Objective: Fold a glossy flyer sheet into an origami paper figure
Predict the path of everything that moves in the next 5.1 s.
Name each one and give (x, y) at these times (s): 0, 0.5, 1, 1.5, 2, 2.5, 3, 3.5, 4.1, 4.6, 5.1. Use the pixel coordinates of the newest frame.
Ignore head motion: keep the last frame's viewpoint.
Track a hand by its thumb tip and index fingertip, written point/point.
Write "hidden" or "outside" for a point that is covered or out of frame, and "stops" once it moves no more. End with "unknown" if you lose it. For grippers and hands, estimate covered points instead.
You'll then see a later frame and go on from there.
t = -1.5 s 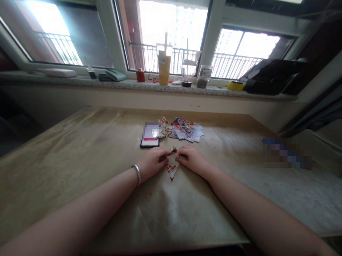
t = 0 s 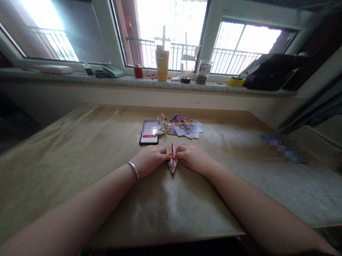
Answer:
left hand: (168, 158)/(174, 159) (164, 158)/(167, 161) (161, 159)/(163, 161) (169, 164)/(173, 165) (167, 164)/(176, 162) (169, 160)/(166, 162) (171, 162)/(166, 161) (171, 159)/(166, 161) (168, 161)/(167, 162) (168, 163)/(174, 160) (169, 163)/(170, 160)
right hand: (178, 158)/(172, 160) (180, 158)/(178, 160) (184, 158)/(181, 160) (174, 167)/(175, 154) (178, 160)/(174, 148) (176, 161)/(175, 159) (174, 161)/(174, 162) (173, 160)/(173, 161) (175, 159)/(175, 161) stops

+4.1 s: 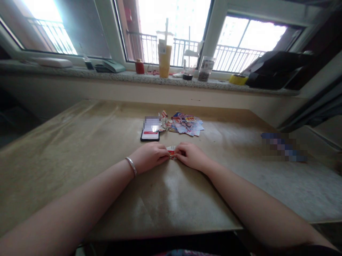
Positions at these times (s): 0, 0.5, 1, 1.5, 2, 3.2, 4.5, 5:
folded glossy flyer sheet: (172, 152) (172, 152) (173, 152) (172, 152) (173, 152) (173, 152) (176, 157) (172, 159)
right hand: (176, 155)/(176, 158) (176, 155)/(177, 155) (177, 156)/(177, 156) (177, 155)/(176, 156) (177, 156)/(175, 157) (183, 156)/(181, 158) (183, 154)/(176, 156) (176, 163)/(175, 161)

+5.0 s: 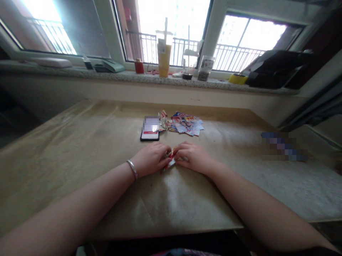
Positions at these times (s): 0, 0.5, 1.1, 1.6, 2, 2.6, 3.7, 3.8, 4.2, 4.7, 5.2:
right hand: (176, 163)/(175, 161) (175, 160)/(173, 156) (174, 160)/(173, 156) (173, 160)/(173, 158) (173, 157)/(172, 157) (175, 156)/(174, 157) (176, 156)/(175, 157) stops

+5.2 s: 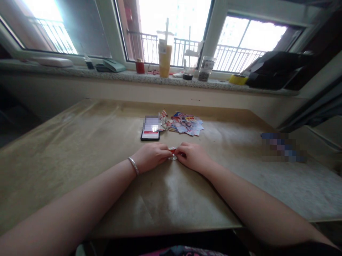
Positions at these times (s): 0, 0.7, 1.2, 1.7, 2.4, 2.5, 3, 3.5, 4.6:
left hand: (169, 156)/(171, 157) (169, 157)/(170, 157) (168, 155)/(173, 156) (167, 155)/(172, 158) (162, 154)/(164, 160) (162, 155)/(163, 159) (166, 153)/(171, 146) (170, 156)/(171, 151) (172, 152)/(172, 154)
right hand: (178, 154)/(176, 156) (177, 154)/(178, 157) (178, 154)/(174, 156) (180, 154)/(176, 156) (186, 153)/(182, 156) (186, 153)/(183, 156) (180, 152)/(178, 147) (179, 156)/(174, 144) (179, 154)/(177, 153)

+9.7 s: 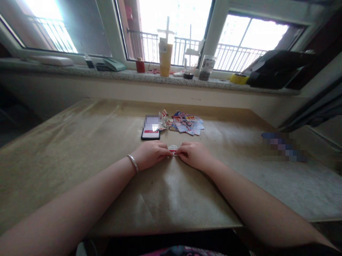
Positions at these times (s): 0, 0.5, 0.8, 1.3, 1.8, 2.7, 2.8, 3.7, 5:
left hand: (169, 155)/(172, 157) (168, 155)/(172, 156) (167, 156)/(172, 155) (167, 157)/(173, 156) (167, 156)/(172, 157) (161, 155)/(162, 159) (162, 155)/(161, 159) (166, 157)/(173, 156) (171, 164)/(175, 152)
right hand: (180, 154)/(175, 155) (180, 154)/(177, 156) (179, 154)/(177, 156) (179, 154)/(174, 155) (180, 155)/(178, 156) (186, 156)/(183, 158) (186, 156)/(183, 159) (181, 153)/(177, 152) (179, 156)/(174, 153)

